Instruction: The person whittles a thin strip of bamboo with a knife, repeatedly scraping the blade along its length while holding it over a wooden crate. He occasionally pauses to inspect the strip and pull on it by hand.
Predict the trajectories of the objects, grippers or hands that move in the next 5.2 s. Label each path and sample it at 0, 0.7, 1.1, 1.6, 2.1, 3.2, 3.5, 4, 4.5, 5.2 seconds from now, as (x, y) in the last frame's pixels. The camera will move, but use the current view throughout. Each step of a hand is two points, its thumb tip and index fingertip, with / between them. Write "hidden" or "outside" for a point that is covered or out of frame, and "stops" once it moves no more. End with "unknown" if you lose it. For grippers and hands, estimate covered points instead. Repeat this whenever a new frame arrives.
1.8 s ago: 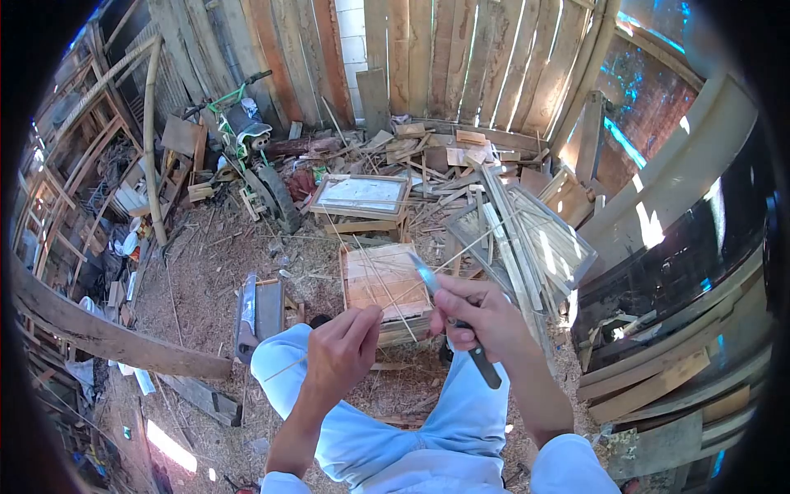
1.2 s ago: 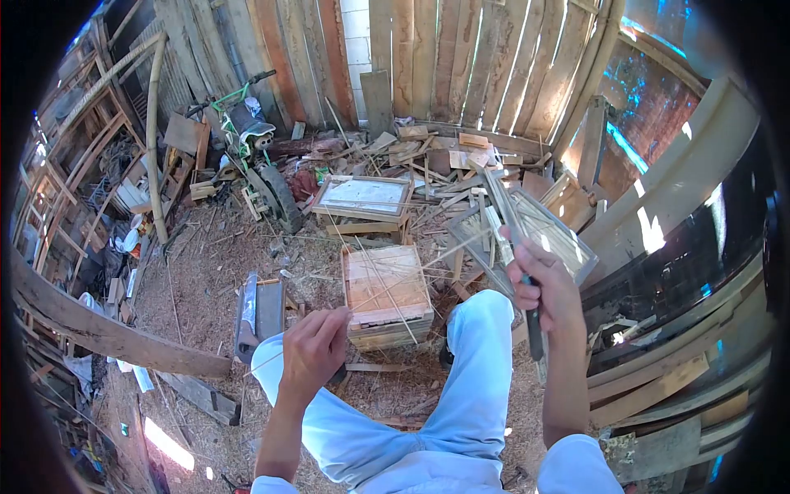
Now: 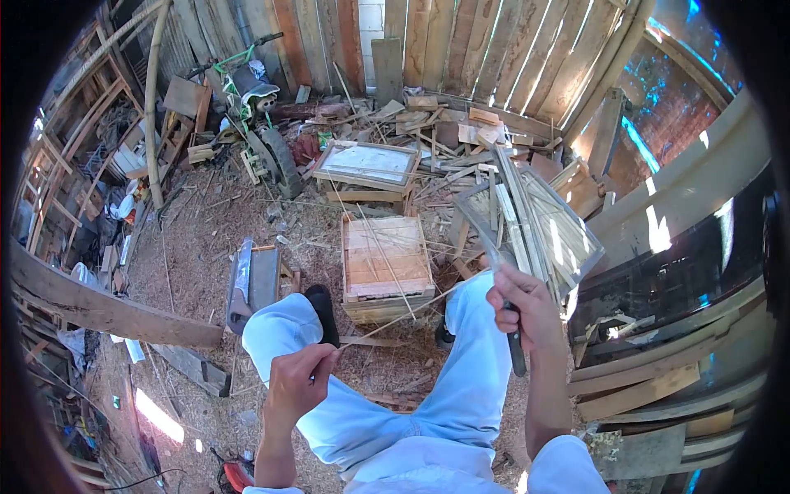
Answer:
knife with dark handle: (507, 306) (414, 355) (430, 347) (416, 357) (413, 367) (448, 333) (466, 321) (470, 322) (499, 311) (470, 322)
thin bamboo strip: (370, 335) (379, 326) (381, 339) (389, 340) (393, 344) (380, 346) (376, 347) (375, 351) (363, 342) (389, 347)
left hand: (333, 353)/(333, 349) (362, 342)/(359, 339) (362, 358)/(361, 353) (368, 359)/(366, 353) (374, 358)/(376, 359) (358, 356)/(361, 365) (347, 364)/(348, 371) (343, 365)/(346, 375) (332, 365)/(336, 374) (361, 366)/(365, 374)
right hand: (501, 272)/(485, 260) (403, 336)/(391, 323) (418, 328)/(404, 319) (407, 343)/(390, 331) (403, 354)/(387, 347) (438, 314)/(423, 303) (459, 298)/(442, 288) (462, 298)/(445, 286) (493, 278)/(481, 259) (465, 296)/(448, 283)

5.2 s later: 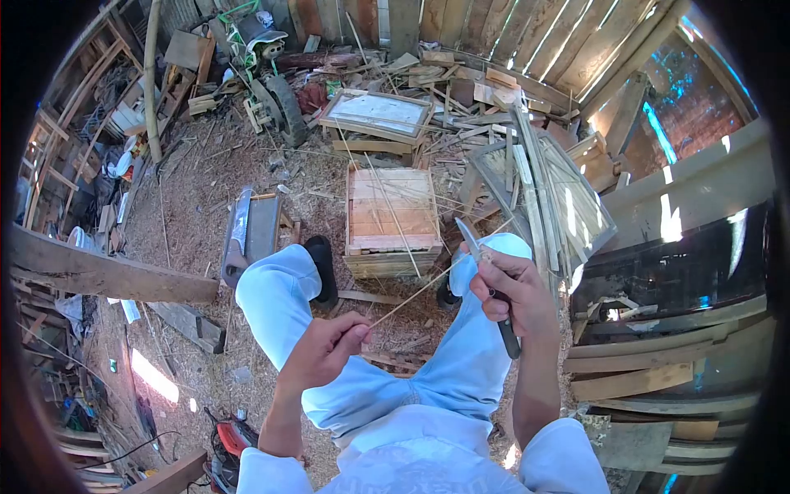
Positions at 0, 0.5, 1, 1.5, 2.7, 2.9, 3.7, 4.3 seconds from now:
knife with dark handle: (490, 285) (492, 269) (462, 304) (509, 266) (481, 285) (455, 296) (445, 313) (501, 275)
thin bamboo strip: (397, 308) (383, 278) (407, 301) (396, 307) (377, 276) (392, 277) (405, 295) (408, 303)
left hand: (365, 327)/(368, 336) (354, 306)/(359, 321) (379, 327)/(382, 335) (361, 333)/(362, 341) (361, 300)/(368, 295) (371, 296)/(378, 289) (389, 311)/(390, 309) (388, 319)/(385, 316)
right hand: (487, 256)/(468, 240) (490, 242)/(474, 224) (454, 282)/(432, 269) (507, 237)/(485, 222) (479, 257)/(463, 227) (450, 270)/(436, 240) (434, 296)/(410, 276) (494, 248)/(473, 232)

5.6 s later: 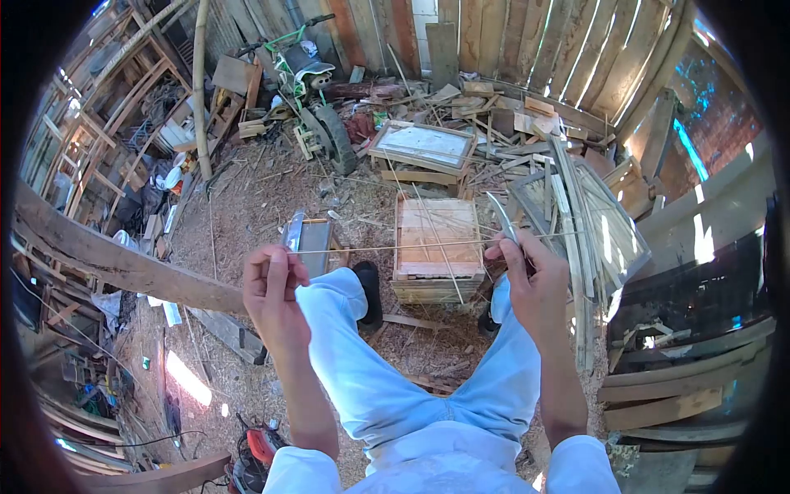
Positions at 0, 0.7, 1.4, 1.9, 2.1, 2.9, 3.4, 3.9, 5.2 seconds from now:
knife with dark handle: (518, 253) (525, 261) (510, 299) (515, 297) (505, 303) (478, 339) (470, 353) (465, 365) (490, 341)
thin bamboo strip: (426, 245) (488, 244) (517, 233) (517, 246) (525, 231) (523, 232) (502, 263) (488, 293) (488, 294)
left hand: (278, 254)/(283, 248) (423, 291)/(427, 289) (442, 315)/(447, 313) (433, 319)/(438, 316) (434, 317)/(439, 315) (442, 317)/(446, 313) (433, 333)/(438, 333) (432, 350)/(436, 354) (432, 349)/(436, 360)
right hand: (509, 240)/(503, 242) (515, 248)/(513, 213) (505, 277)/(486, 266) (508, 277)/(486, 265) (495, 290)/(474, 267) (465, 322)/(446, 301) (458, 339)/(443, 321) (451, 352)/(437, 340) (480, 322)/(468, 310)

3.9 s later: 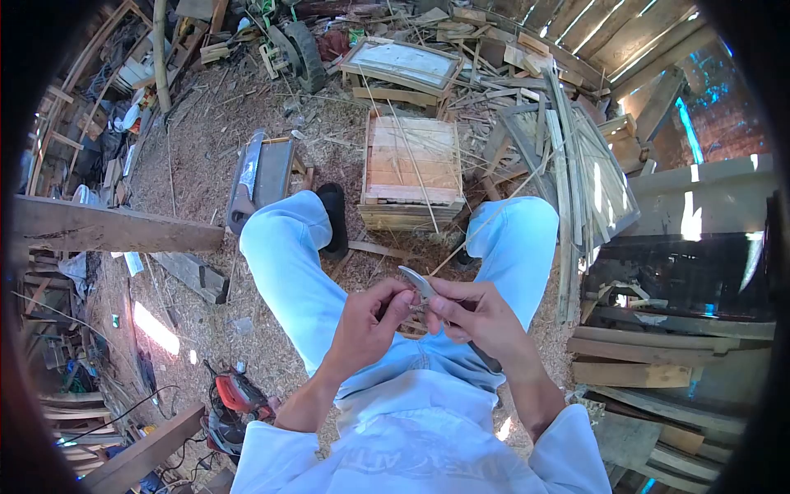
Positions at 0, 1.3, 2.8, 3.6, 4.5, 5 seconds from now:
knife with dark handle: (451, 315) (484, 289) (508, 270) (490, 313) (506, 298) (532, 280)
thin bamboo strip: (481, 228) (484, 230) (493, 219) (516, 228) (504, 227) (507, 231)
left hand: (410, 294)/(414, 298) (411, 294)/(416, 308) (414, 278)/(414, 275) (433, 286)/(435, 280) (418, 284)/(420, 278) (427, 283)/(429, 275)
right hand: (435, 299)/(417, 282) (474, 265)/(456, 247) (498, 238)/(482, 224) (477, 288)/(451, 266) (492, 267)/(471, 246) (526, 247)/(504, 233)

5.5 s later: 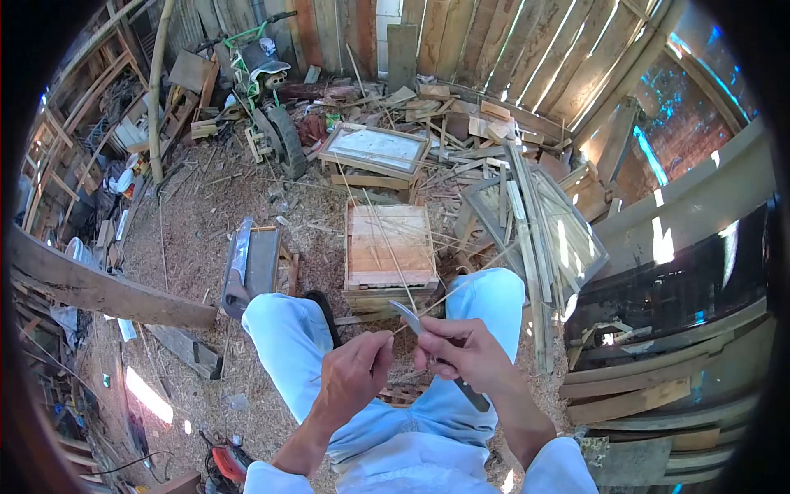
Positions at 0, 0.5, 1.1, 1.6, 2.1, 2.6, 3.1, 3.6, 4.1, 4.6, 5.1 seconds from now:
knife with dark handle: (439, 354) (463, 334) (464, 332) (484, 316) (466, 329) (445, 353) (498, 305) (424, 362) (493, 314) (432, 360) (456, 340)
thin bamboo strip: (444, 298) (428, 302) (424, 303) (413, 302) (425, 301) (419, 314) stops
left hand: (389, 340)/(389, 339) (381, 336)/(378, 332) (375, 339)/(374, 340) (357, 336)/(355, 339) (384, 333)/(378, 331) (385, 338)/(380, 335) (376, 341)/(372, 337) (385, 340)/(382, 336) stops
right hand: (425, 335)/(407, 318) (451, 307)/(435, 293) (451, 304)/(436, 289) (478, 284)/(462, 267) (457, 302)/(441, 284) (432, 331)/(414, 321) (493, 274)/(479, 256) (413, 346)/(394, 338) (488, 286)/(471, 268) (418, 344)/(399, 327) (448, 316)/(427, 305)

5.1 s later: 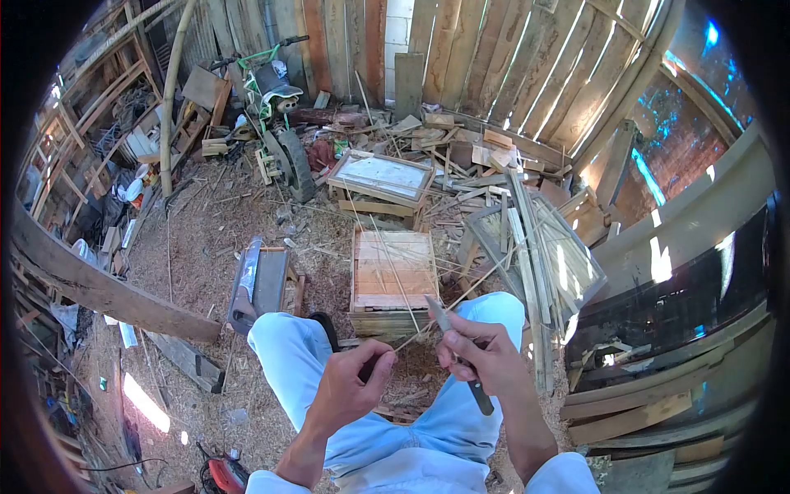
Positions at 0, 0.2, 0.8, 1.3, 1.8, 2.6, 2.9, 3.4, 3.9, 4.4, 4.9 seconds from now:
knife with dark handle: (459, 352) (439, 369) (451, 359) (473, 349) (475, 355) (481, 338) (452, 357) (499, 335) (469, 356) (509, 333) (492, 337)
left hand: (391, 355)/(391, 354) (393, 356)/(392, 354) (405, 350)/(400, 346) (393, 356)/(391, 353) (396, 363)/(394, 361) (393, 354)/(391, 353) (404, 341)/(401, 339) (391, 361)/(390, 356) (394, 354)/(393, 348) (390, 355)/(389, 350) (396, 355)/(397, 351)
right hand: (452, 330)/(433, 321) (427, 352)/(408, 337) (442, 337)/(424, 321) (465, 328)/(446, 308) (468, 333)/(447, 320) (473, 315)/(455, 307) (438, 337)/(420, 324) (495, 315)/(478, 295) (461, 337)/(437, 321) (503, 309)/(486, 289) (491, 314)/(468, 299)

